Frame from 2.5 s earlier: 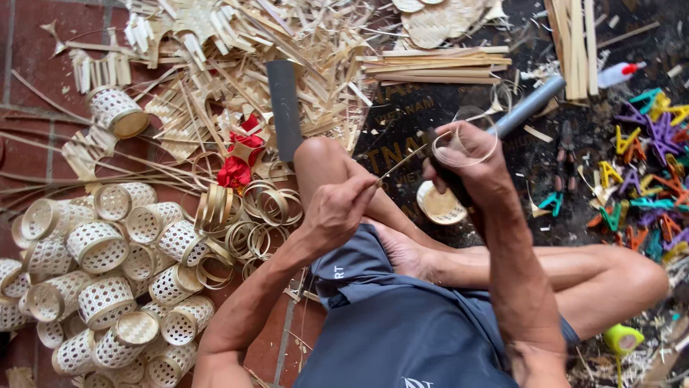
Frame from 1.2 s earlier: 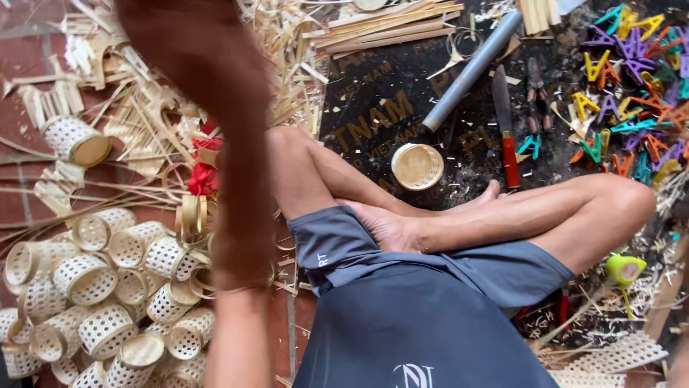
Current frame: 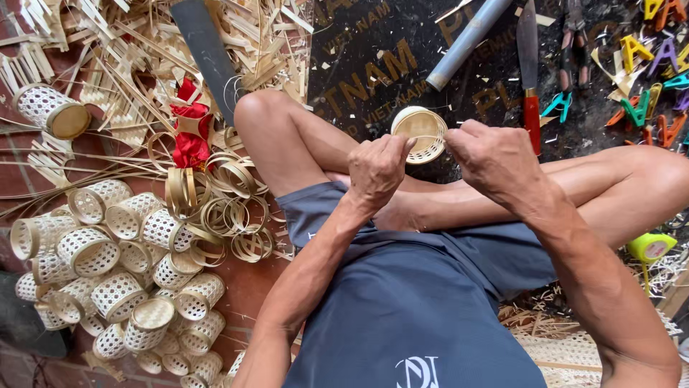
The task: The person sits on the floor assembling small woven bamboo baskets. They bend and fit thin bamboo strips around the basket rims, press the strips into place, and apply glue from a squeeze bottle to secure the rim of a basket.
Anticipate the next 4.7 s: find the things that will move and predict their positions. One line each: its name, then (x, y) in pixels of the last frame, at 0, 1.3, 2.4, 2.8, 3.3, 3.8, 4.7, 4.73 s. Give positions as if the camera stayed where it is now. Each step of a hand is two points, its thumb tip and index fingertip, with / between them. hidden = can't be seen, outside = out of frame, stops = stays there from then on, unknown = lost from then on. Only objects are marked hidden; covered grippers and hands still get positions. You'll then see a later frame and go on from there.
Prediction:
small woven bamboo basket: (420, 134) (420, 134) (420, 134) (420, 134) (418, 136) (444, 149) (424, 165) (424, 165)
gray plastic pipe: (469, 38) outside (383, 22) (385, 50) (385, 50) (385, 50) (444, 94) (451, 96)
long thin bamboo strip: (426, 135) (589, 188) (507, 156) (490, 149) (471, 139) (490, 140) (586, 190) (589, 192)
left hand: (415, 144)/(404, 146) (552, 155)/(553, 195) (365, 59)/(348, 49) (378, 134)/(373, 120) (406, 159)/(389, 146) (407, 170)/(402, 159) (409, 164)/(408, 134) (408, 169)/(404, 139)
right hand: (454, 145)/(454, 143) (616, 221)/(647, 238) (561, 78)/(552, 74) (507, 152)/(504, 143) (493, 149)/(489, 139) (501, 160)/(497, 146) (458, 147)/(451, 141) (456, 147)/(450, 141)

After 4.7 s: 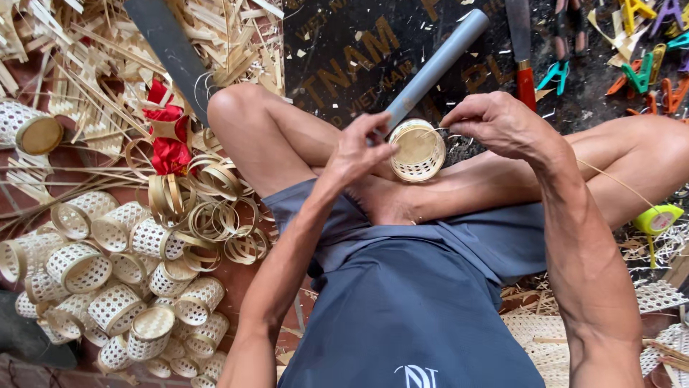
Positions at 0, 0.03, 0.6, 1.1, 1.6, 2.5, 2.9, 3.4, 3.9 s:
small woven bamboo basket: (417, 150) (417, 150) (437, 154) (431, 160) (426, 157) (421, 162) (418, 164) (413, 155) (411, 160)
long thin bamboo strip: (587, 165) (591, 167) (451, 171) (446, 144) (430, 133) (432, 141) (424, 142) (416, 133) (417, 133)
left hand: (401, 150)/(397, 119) (400, 155)/(394, 124) (425, 183)/(423, 168) (417, 173)/(417, 149) (417, 137)/(415, 133) (425, 146)/(414, 140) (420, 147)/(410, 138) (405, 138)/(395, 138) (411, 139)/(405, 134)
right hand: (450, 129)/(443, 122) (448, 129)/(441, 123) (480, 172)/(468, 160) (463, 150)/(452, 140) (446, 137)/(440, 129) (432, 149)/(432, 142) (426, 153)/(429, 145) (426, 134)/(426, 131) (420, 133)/(423, 131)

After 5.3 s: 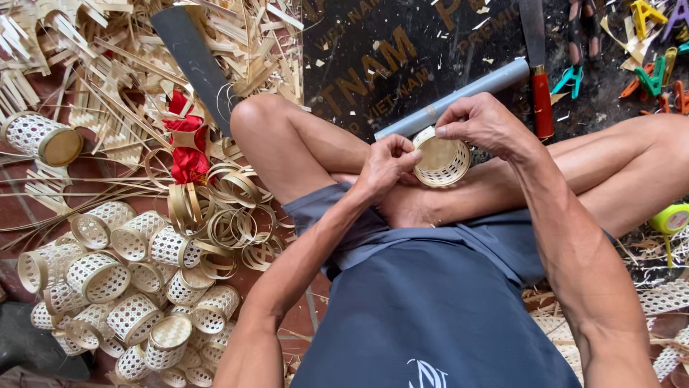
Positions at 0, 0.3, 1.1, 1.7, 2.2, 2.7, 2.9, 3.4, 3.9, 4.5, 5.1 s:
small woven bamboo basket: (439, 157) (436, 161) (428, 156) (420, 149) (438, 154) (435, 159) (434, 160) (435, 157) (433, 158) (441, 155) (436, 159)
long thin bamboo strip: (426, 137) (426, 140) (427, 129) (427, 122) (421, 132) (430, 136) (436, 134) (435, 133) (429, 135) (445, 130) (444, 155)
left hand: (420, 152)/(416, 151) (424, 151)/(416, 151) (421, 134)/(414, 135) (416, 126)/(411, 125) (421, 132)/(418, 134) (424, 141)/(418, 144) (430, 135)/(424, 137) (416, 143)/(413, 145) (416, 143)/(414, 145) (424, 139)/(421, 140) (419, 168)/(419, 157)
right hand: (440, 133)/(439, 130) (434, 135)/(436, 133) (435, 132)/(434, 131) (435, 127)/(433, 125) (430, 127)/(428, 125) (441, 133)/(441, 133) (443, 133)/(442, 132) (451, 126)/(451, 129) (446, 135)/(446, 132) (467, 120)/(467, 124) (460, 158)/(466, 156)

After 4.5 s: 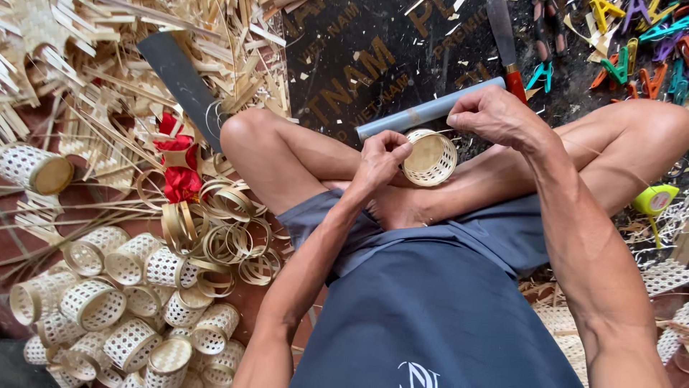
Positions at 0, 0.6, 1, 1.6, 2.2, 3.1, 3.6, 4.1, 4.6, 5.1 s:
small woven bamboo basket: (428, 157) (424, 161) (429, 159) (433, 166) (442, 235) (471, 242) (471, 245) (472, 251) (472, 248) (472, 242)
long thin bamboo strip: (431, 133) (431, 156) (541, 184) (550, 110) (577, 181) (594, 159) (611, 195) (628, 258) (630, 259) (626, 302)
left hand: (411, 143)/(408, 145) (408, 171)/(408, 160) (416, 185)/(415, 172) (409, 156)/(412, 151) (413, 225)/(417, 221) (438, 228)/(445, 226) (442, 232)/(447, 228) (448, 252)/(453, 246) (450, 251)/(454, 245) (459, 251)/(459, 241)
right hand: (450, 121)/(450, 125) (446, 158)/(452, 155) (451, 173)/(456, 170) (440, 136)/(448, 129) (453, 203)/(458, 190) (481, 205)/(491, 196) (483, 217)/(493, 209) (490, 241)/(499, 235) (490, 236)/(499, 233) (494, 232)/(496, 229)

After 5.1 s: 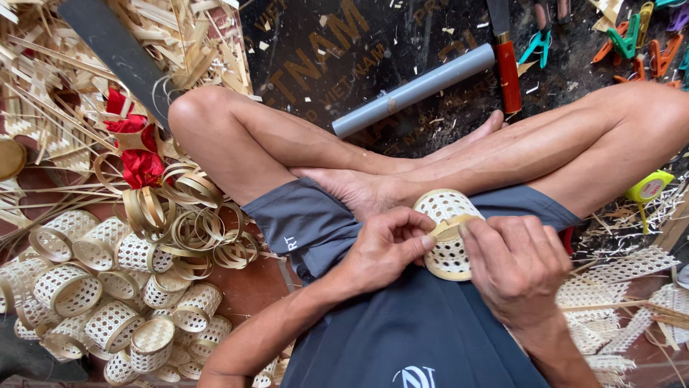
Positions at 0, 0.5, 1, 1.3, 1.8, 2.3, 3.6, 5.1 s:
small woven bamboo basket: (449, 234) (419, 205) (392, 166) (395, 164) (388, 155) (389, 160) (386, 157) (391, 148)
long thin bamboo strip: (598, 306) (644, 199) (593, 119) (569, 80) stops
left hand: (436, 241)/(437, 229) (397, 195)/(401, 190) (375, 171)/(378, 165) (382, 170)/(382, 163) (374, 142)/(378, 136) (380, 153)/(378, 148) (384, 181)/(378, 174) (377, 129)/(378, 114)
right hand: (471, 226)/(473, 224) (481, 198)/(476, 172) (410, 154)/(407, 145) (400, 167)/(409, 153) (394, 135)/(385, 132) (396, 149)/(391, 146) (396, 171)/(394, 175) (393, 123)/(396, 115)

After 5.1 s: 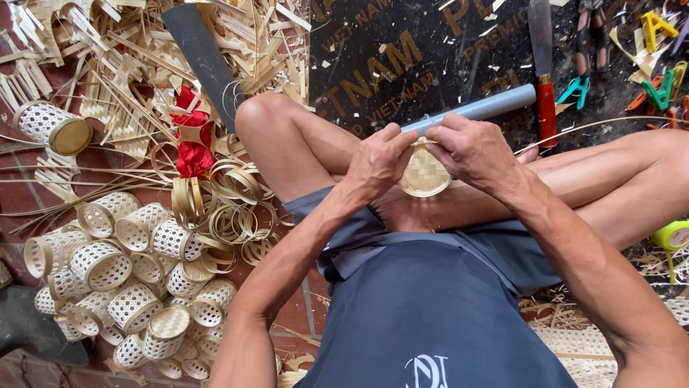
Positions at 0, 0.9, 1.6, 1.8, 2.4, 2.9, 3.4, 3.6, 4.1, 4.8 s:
small woven bamboo basket: (424, 169) (434, 167) (435, 170) (436, 169) (431, 147) (408, 66) (407, 72) (413, 78) (403, 94) (400, 110)
left hand: (412, 150)/(415, 137) (425, 148)/(424, 136) (423, 148)/(427, 140) (424, 149)/(425, 143) (408, 156)/(405, 125) (382, 70)/(382, 59) (386, 84)/(383, 60) (390, 87)/(388, 68) (347, 90)/(390, 63) (337, 114)/(400, 88)
right hand: (429, 146)/(433, 139) (451, 145)/(450, 137) (446, 149)/(458, 150) (451, 152)/(453, 145) (460, 157)/(462, 140) (435, 60)/(432, 44) (432, 67)/(429, 53) (437, 64)/(435, 54) (445, 75)/(436, 70) outside

